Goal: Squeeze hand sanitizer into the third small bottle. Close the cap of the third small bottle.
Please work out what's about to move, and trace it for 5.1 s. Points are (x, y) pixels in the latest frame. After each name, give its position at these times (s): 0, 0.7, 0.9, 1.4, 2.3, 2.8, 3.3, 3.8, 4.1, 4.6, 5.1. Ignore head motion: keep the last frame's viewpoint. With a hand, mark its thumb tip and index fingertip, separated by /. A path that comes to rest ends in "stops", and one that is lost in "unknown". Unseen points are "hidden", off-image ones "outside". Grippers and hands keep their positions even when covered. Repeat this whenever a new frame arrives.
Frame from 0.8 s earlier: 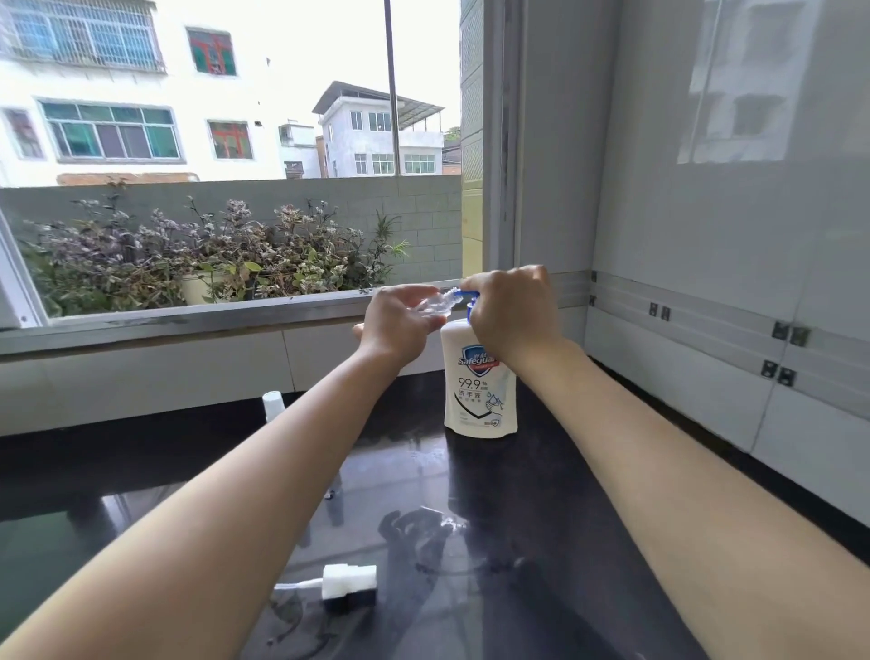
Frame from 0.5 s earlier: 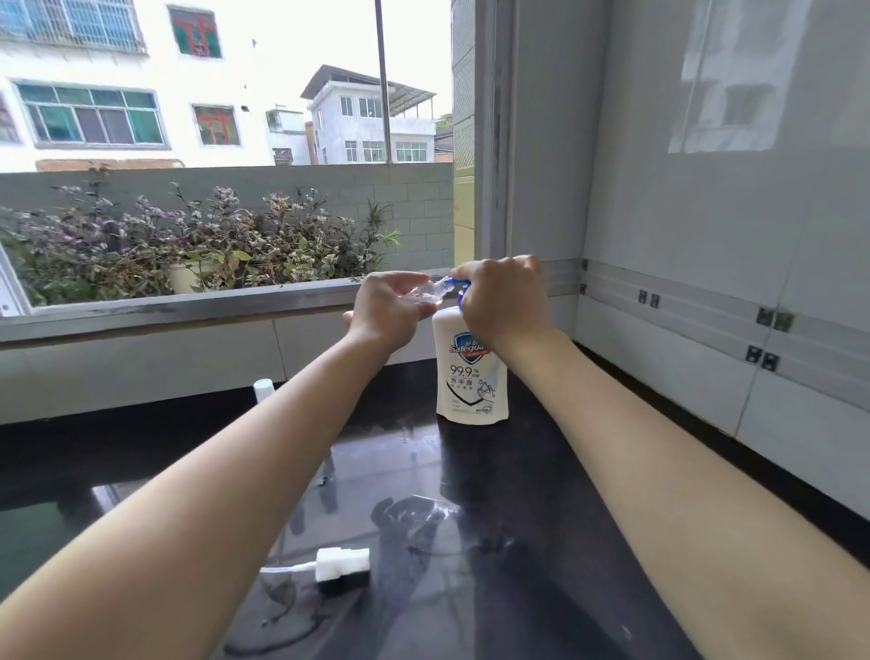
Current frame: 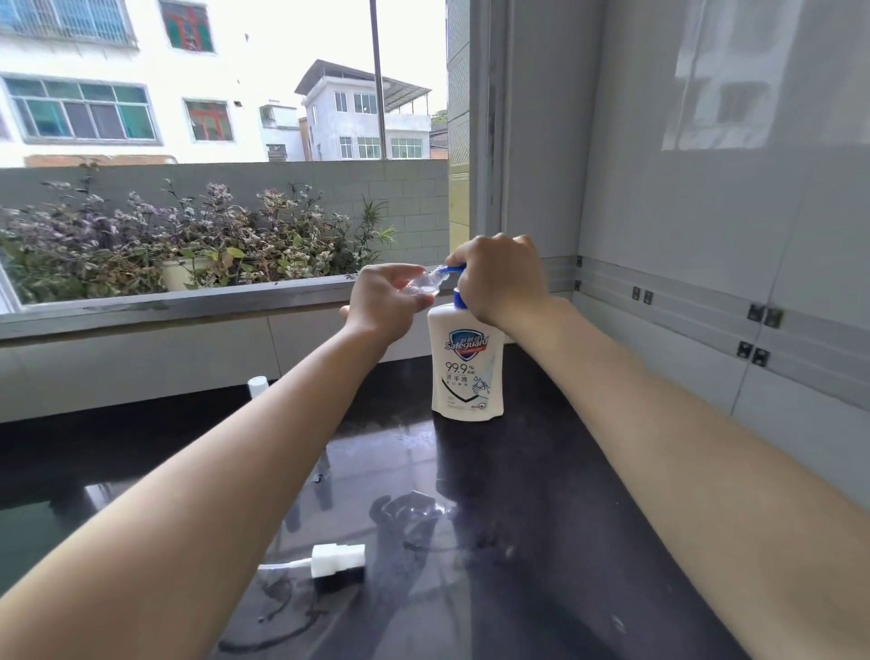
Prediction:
small clear plastic bottle: (417, 286) (418, 290) (419, 284) (420, 290) (419, 282) (420, 290) (414, 304) (237, 428) (199, 510) (212, 524) (233, 540)
white spray cap with tube: (336, 559) (336, 559) (336, 559) (336, 559) (336, 559) (336, 559) (336, 559) (336, 559) (330, 564) (333, 428) (281, 485)
left hand: (438, 295)/(423, 266) (438, 299)/(423, 270) (437, 294)/(423, 265) (437, 300)/(422, 273) (440, 292)/(424, 263) (438, 294)/(425, 266) (428, 302)/(409, 287) (258, 421)/(234, 403) (218, 507)/(193, 485) (236, 519)/(215, 497) (266, 542)/(263, 493)
right hand: (466, 259)/(446, 261) (466, 269)/(448, 268) (471, 263)/(451, 262) (468, 274)/(450, 274) (466, 264)/(446, 258) (473, 274)/(454, 269) (465, 287)/(439, 217) (309, 464)/(311, 413) (294, 611)/(303, 565) (284, 468)/(303, 432) (264, 496)/(236, 477)

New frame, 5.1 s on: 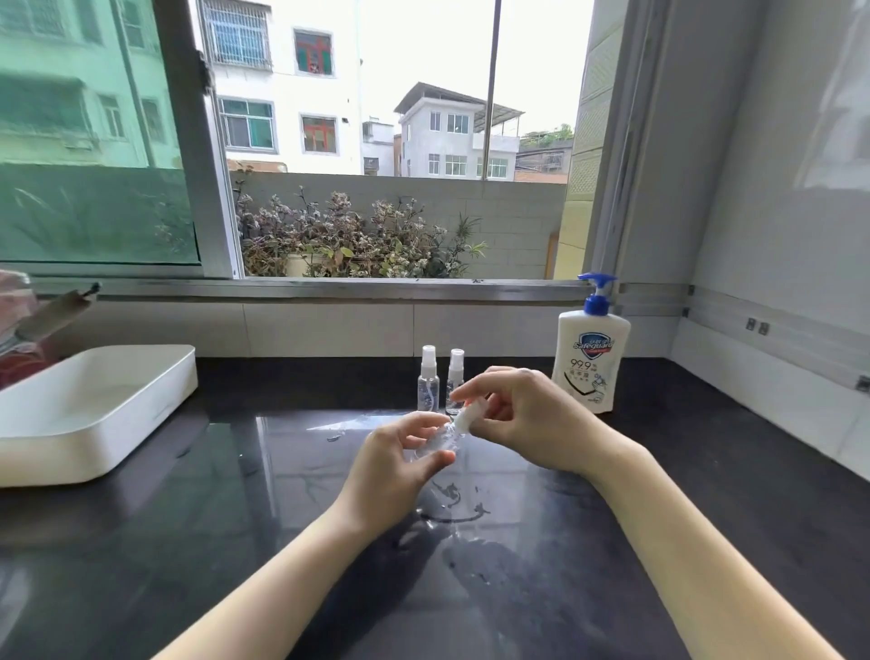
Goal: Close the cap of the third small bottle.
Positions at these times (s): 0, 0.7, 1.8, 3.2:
small clear plastic bottle: (435, 446) (460, 447) (457, 447) (390, 394)
white spray cap with tube: (470, 415) (495, 410) (487, 412) (383, 361)
left hand: (457, 452)/(455, 420) (477, 454)/(481, 427) (476, 452)/(478, 416) (398, 393)/(386, 382)
right hand: (466, 418)/(447, 402) (465, 417)/(485, 405) (454, 416)/(484, 430) (461, 397)/(466, 362)

